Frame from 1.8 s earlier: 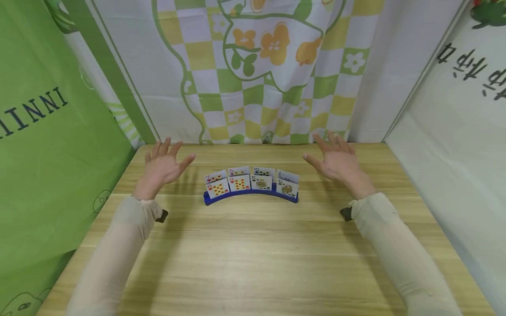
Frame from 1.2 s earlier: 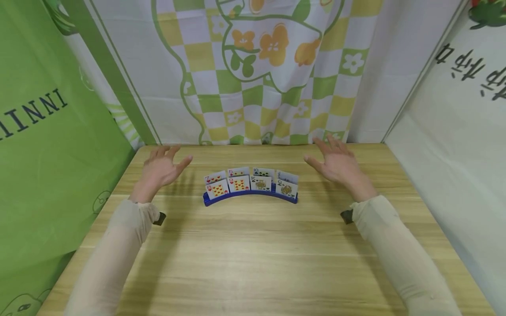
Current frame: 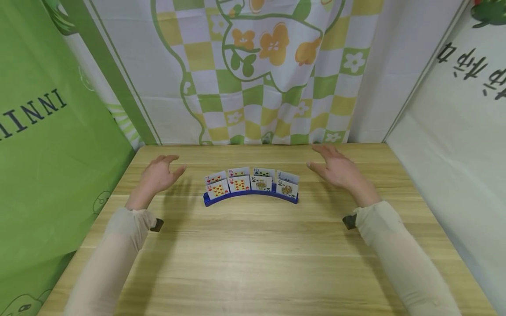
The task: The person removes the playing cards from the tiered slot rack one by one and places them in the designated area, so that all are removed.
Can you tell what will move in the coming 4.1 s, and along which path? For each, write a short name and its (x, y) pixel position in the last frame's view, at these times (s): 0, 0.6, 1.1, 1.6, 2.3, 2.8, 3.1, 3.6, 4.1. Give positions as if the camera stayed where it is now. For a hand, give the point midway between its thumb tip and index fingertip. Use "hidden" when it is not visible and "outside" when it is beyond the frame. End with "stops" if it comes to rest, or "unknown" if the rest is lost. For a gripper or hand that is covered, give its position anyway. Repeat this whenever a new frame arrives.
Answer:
left hand: (186, 162) (187, 167) (187, 171) (188, 175) (190, 181) (192, 184) (195, 187) (200, 191) (204, 195)
right hand: (313, 154) (314, 157) (314, 160) (315, 166) (314, 173) (312, 177) (311, 179) (309, 184) (307, 185)

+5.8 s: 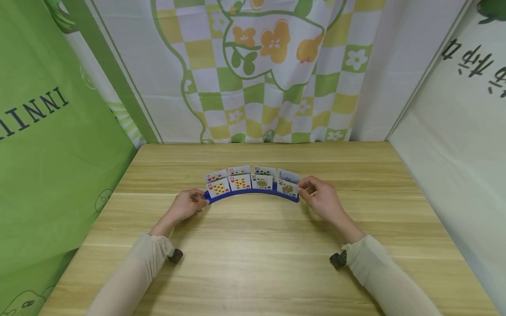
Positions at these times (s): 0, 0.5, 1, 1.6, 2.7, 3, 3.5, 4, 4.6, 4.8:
queen of clubs playing card: (288, 188) (287, 188) (289, 188) (293, 191) (316, 192) (318, 187) (315, 177) (312, 174) stops
right hand: (301, 187) (300, 187) (302, 185) (308, 185) (329, 180) (331, 175) (327, 165) (323, 163) stops

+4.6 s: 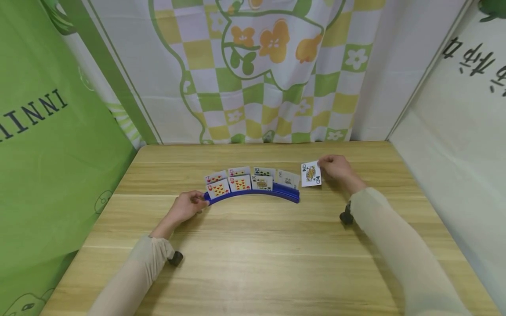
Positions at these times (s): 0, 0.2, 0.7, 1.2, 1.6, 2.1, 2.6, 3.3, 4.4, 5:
right hand: (321, 163) (321, 165) (325, 170) (325, 167) (324, 166) (325, 167) (323, 168) (318, 170) (310, 175) (306, 178)

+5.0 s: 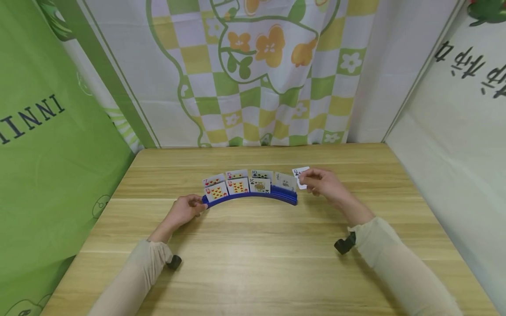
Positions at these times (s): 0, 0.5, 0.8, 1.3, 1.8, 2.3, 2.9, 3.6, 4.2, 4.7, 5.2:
black-and-white joker playing card: (285, 182) (285, 182) (285, 181) (287, 180) (291, 181) (296, 176) (303, 174) (309, 172) (313, 172) (316, 173) (317, 174)
right hand: (303, 179) (299, 181) (299, 180) (300, 176) (303, 170) (308, 165) (315, 162) (321, 159) (323, 159) (326, 161) (328, 164)

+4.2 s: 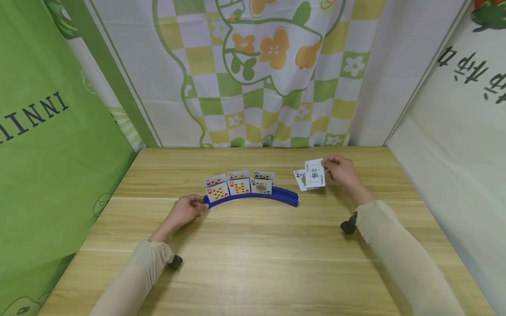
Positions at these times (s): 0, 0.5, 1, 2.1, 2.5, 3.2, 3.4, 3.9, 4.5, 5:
right hand: (325, 161) (328, 163) (330, 166) (332, 171) (330, 168) (325, 167) (324, 167) (320, 169) (314, 171) (309, 173)

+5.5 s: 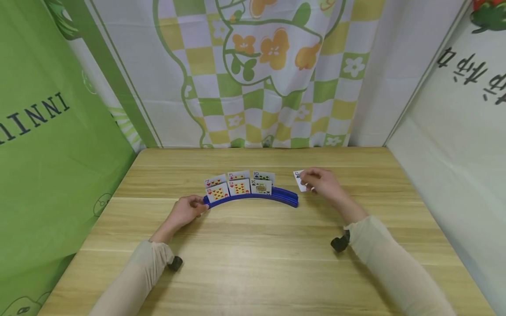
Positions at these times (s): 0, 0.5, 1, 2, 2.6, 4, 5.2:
king of spades playing card: (261, 187) (261, 187) (261, 187) (261, 187) (261, 187) (262, 189) (274, 190)
right hand: (304, 176) (298, 179) (293, 182) (283, 185) (278, 185) (274, 186) (287, 181)

